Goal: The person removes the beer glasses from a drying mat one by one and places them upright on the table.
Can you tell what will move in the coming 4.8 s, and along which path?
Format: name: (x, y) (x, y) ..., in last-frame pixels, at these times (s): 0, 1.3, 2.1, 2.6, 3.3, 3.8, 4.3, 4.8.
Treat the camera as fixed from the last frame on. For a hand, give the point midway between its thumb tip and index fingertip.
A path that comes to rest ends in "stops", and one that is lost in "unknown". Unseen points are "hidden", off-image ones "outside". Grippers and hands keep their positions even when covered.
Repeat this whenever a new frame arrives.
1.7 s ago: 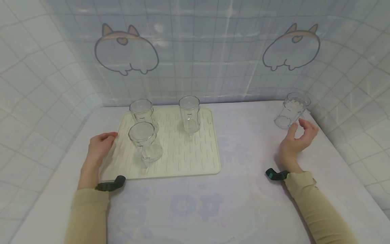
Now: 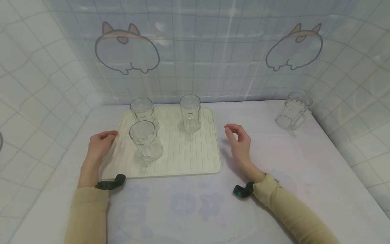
right hand: (222, 128) (189, 124) (183, 121) (183, 121) (183, 122) (183, 123) (181, 124) (185, 125)

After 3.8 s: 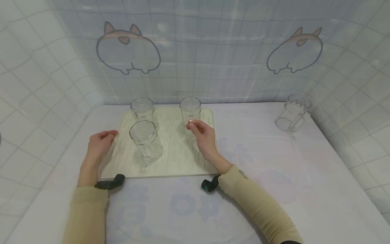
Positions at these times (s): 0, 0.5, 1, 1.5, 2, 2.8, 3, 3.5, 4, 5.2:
clear beer glass with handle: (191, 116) (190, 116) (192, 118) (197, 119) (204, 123) (210, 126) (212, 128) (217, 128) stops
left hand: (106, 133) (106, 133) (106, 133) (106, 133) (106, 133) (106, 133) (106, 133) (106, 133) (106, 132) (146, 114)
right hand: (183, 124) (182, 125) (185, 126) (190, 127) (198, 130) (205, 135) (206, 136) (211, 139) (211, 141) (209, 146)

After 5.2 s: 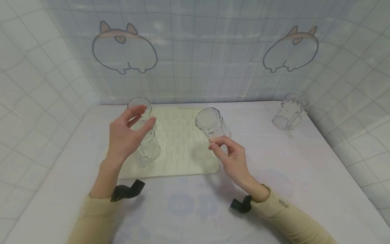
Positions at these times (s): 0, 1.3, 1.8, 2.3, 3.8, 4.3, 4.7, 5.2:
clear beer glass with handle: (214, 128) (202, 136) (200, 139) (199, 139) (190, 124) (188, 122) (191, 122) (195, 121)
left hand: (143, 113) (185, 133) (186, 135) (185, 136) (168, 124) (165, 122) (168, 124) (172, 127)

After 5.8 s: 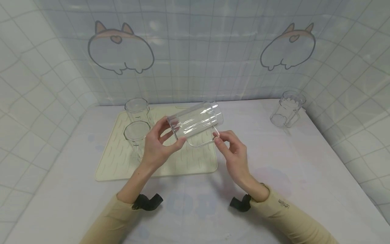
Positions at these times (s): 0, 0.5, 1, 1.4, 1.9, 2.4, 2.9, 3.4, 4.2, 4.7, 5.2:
clear beer glass with handle: (196, 121) (197, 121) (198, 122) (199, 124) (198, 127) (196, 130) (194, 133) (193, 134) (193, 134) (195, 130) (199, 128)
left hand: (174, 129) (175, 131) (179, 136) (182, 140) (184, 144) (186, 148) (185, 151) (187, 151) (186, 146) (185, 142) (170, 130)

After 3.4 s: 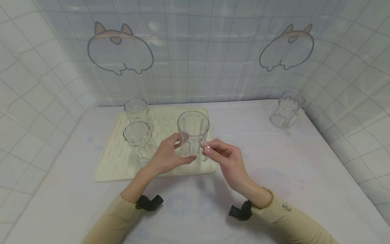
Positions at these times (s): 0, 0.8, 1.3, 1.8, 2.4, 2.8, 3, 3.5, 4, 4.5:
clear beer glass with handle: (193, 134) (192, 134) (195, 131) (199, 129) (203, 127) (205, 125) stops
left hand: (186, 151) (186, 147) (184, 142) (170, 130) (128, 111) (100, 107) (96, 107) (90, 113) (88, 122) (92, 130)
right hand: (199, 150) (199, 150) (201, 148) (204, 145) (208, 142) (210, 140) (211, 139) stops

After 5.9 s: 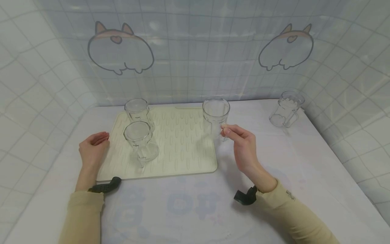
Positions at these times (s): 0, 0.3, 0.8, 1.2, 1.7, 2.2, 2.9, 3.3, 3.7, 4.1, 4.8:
clear beer glass with handle: (215, 119) (218, 117) (225, 114) (230, 114) (237, 113) (244, 113) (250, 113) (253, 112) (258, 110) (262, 109) (265, 108)
right hand: (218, 128) (222, 126) (228, 122) (233, 120) (240, 118) (246, 117) (252, 117) (256, 116) unknown

